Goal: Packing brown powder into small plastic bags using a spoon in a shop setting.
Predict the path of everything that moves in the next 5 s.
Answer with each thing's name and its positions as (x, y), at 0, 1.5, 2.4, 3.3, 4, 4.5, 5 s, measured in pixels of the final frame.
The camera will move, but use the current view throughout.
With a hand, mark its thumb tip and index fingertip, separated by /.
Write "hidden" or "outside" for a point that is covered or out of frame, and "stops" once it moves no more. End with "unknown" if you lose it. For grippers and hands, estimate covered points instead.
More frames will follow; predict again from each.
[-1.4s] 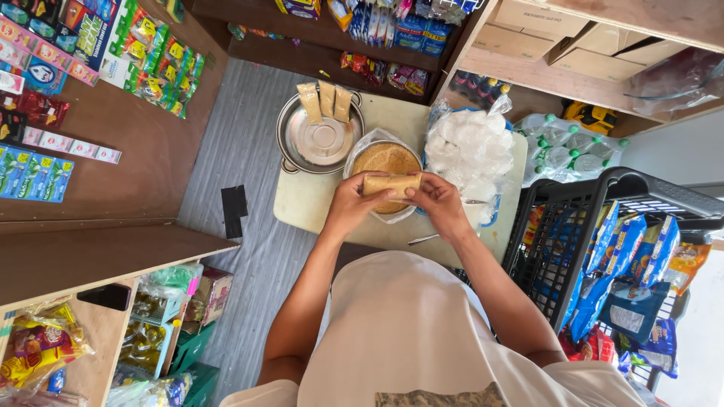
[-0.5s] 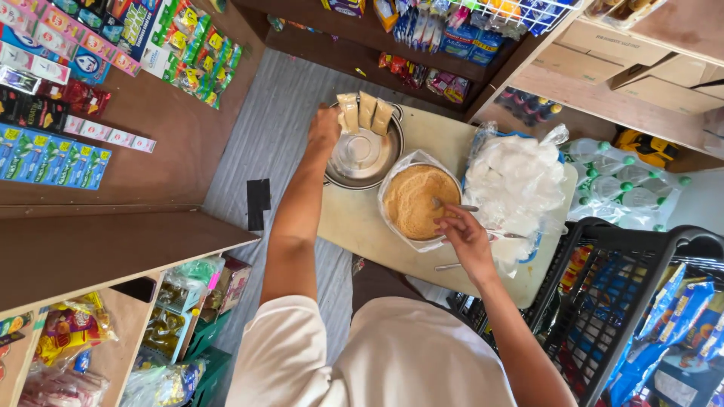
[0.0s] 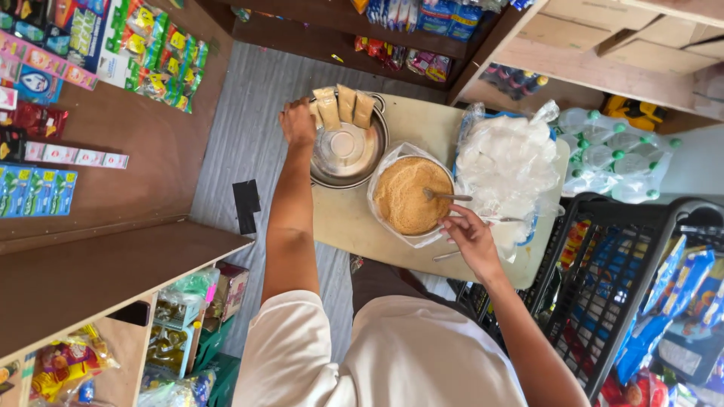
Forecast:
filled packet of brown powder: (315, 113) (292, 111) stops
small clear plastic bag: hidden (509, 205) (443, 214) (414, 211) (414, 204) (420, 210) (416, 219)
left hand: (310, 115)/(306, 98) (441, 205)/(441, 195) (436, 224)/(432, 217) (393, 198)/(392, 192) (375, 200)/(367, 191) (418, 221)/(416, 214) (414, 232)/(413, 226)
right hand: (448, 223)/(448, 206) (504, 222)/(503, 217) (449, 221)/(448, 211) (441, 222)/(436, 215) (462, 186)/(456, 206) (447, 203)/(447, 195) (428, 232)/(429, 209)

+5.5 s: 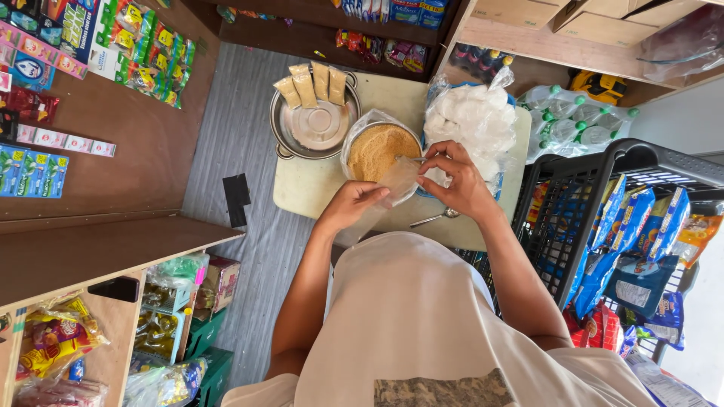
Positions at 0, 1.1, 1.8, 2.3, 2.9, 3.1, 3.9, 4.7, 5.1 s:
small clear plastic bag: (390, 189) (389, 183) (368, 172) (349, 164) (349, 173) (355, 170) (356, 173) (364, 167) (367, 169)
metal spoon: (418, 158) (418, 158) (412, 161) (405, 158) (401, 149) (404, 152) (406, 160) (425, 149) (423, 150)
left hand: (385, 195)/(394, 196) (398, 196)/(393, 180) (378, 187)/(367, 178) (359, 177)/(360, 172) (357, 179)/(354, 173) (360, 180)/(353, 176) (363, 181)/(354, 168) (370, 169)/(368, 166) (373, 172)/(367, 164)
right hand: (420, 183)/(422, 171) (390, 187)/(392, 176) (425, 153)/(429, 146) (410, 156)/(411, 152) (415, 143)/(413, 142) (419, 145)/(416, 144) (425, 150)/(418, 154) (456, 137)/(445, 141) (455, 137)/(445, 140)

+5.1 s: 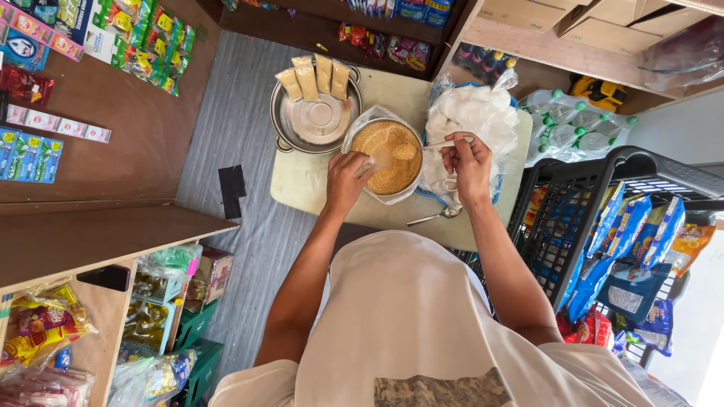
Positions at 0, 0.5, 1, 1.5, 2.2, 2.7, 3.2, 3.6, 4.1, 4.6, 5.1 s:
metal spoon: (425, 148) (387, 163) (415, 134) (411, 155) (383, 161) (407, 166) (415, 150) (383, 162) (411, 160) (417, 155) (382, 161)
right hand: (459, 136)/(448, 139) (404, 159)/(399, 157) (430, 136)/(426, 132) (428, 145)/(423, 148) (400, 161)/(397, 158) (420, 159)/(418, 159) (444, 139)/(435, 142) (399, 159)/(395, 156) (423, 154)/(421, 153) (441, 145)/(433, 147) (399, 158)/(395, 156)

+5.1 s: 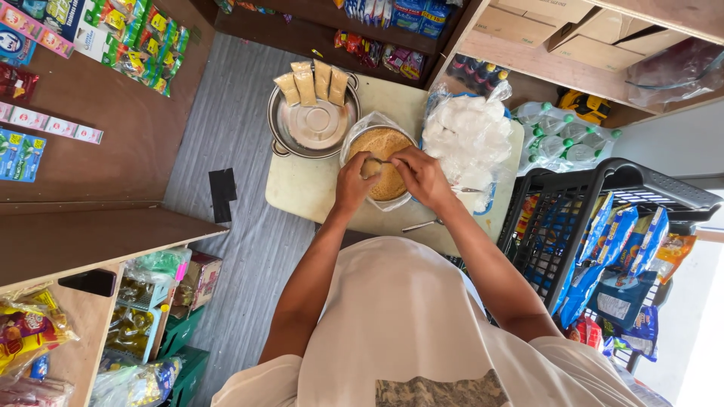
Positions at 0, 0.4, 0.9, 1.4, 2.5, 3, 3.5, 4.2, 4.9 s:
metal spoon: (384, 162) (406, 152) (414, 158) (395, 156) (417, 148) (400, 151) (407, 173) (394, 156) (401, 170)
right hand: (400, 159)/(397, 157) (420, 147)/(418, 146) (434, 148)/(427, 151) (413, 147)/(408, 148) (444, 138)/(435, 140) (418, 149)/(412, 148) (417, 164)/(412, 167) (410, 146)/(404, 148) (409, 161)/(406, 163)

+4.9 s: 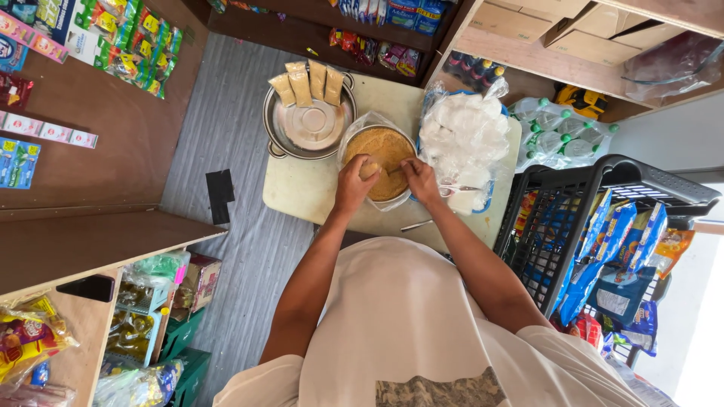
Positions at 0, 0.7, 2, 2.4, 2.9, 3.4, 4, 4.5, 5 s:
small clear plastic bag: (369, 170) (371, 167) (393, 148) (404, 161) (403, 163) (411, 162) (399, 163) (403, 158) (410, 164)
metal spoon: (397, 170) (393, 153) hidden hidden hidden hidden hidden hidden hidden
left hand: (379, 169)/(369, 157) (380, 170)/(369, 157) (412, 155)/(394, 117) (409, 151)/(409, 141) (408, 147)/(407, 135) (388, 166)/(384, 150) (398, 144)/(401, 143) (376, 130)/(389, 138) (415, 186)/(411, 155)
right hand: (405, 161)/(402, 163) (411, 142)/(404, 143) (389, 175)/(387, 156) (395, 180)/(394, 157) (403, 176)/(400, 180) (418, 155)/(408, 157) (404, 176)/(396, 169) (413, 161)/(408, 167) (414, 160)/(409, 146)

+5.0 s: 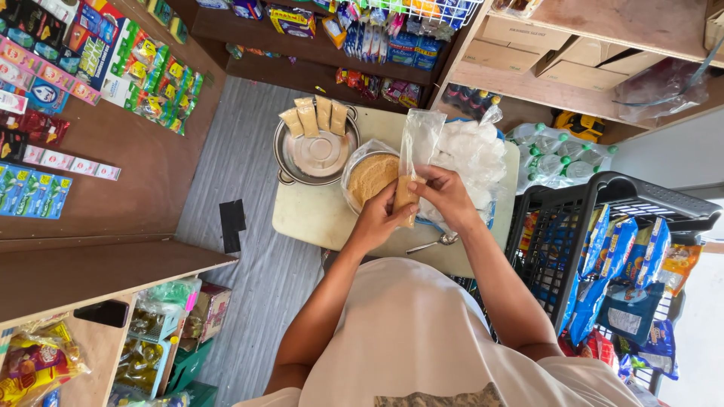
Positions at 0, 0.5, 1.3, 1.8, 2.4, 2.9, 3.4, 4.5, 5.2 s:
small clear plastic bag: (409, 187) (407, 202) (395, 201) (393, 189) (396, 191) (390, 201) (368, 186) (273, 73) (273, 73)
left hand: (415, 208)/(411, 179) (413, 217)/(414, 204) (389, 197)/(399, 185) (388, 197)/(390, 176) (388, 196)/(388, 184) (384, 200)/(382, 189) (364, 193)/(358, 177) (302, 112)/(283, 100) (318, 130)/(319, 142)
right hand: (413, 183)/(408, 170) (406, 192)/(394, 180) (405, 215)/(392, 199) (409, 214)/(400, 196) (413, 195)/(408, 180) (405, 206)/(399, 184) (390, 195)/(387, 183) (388, 169)/(386, 162) (422, 170)/(420, 167)

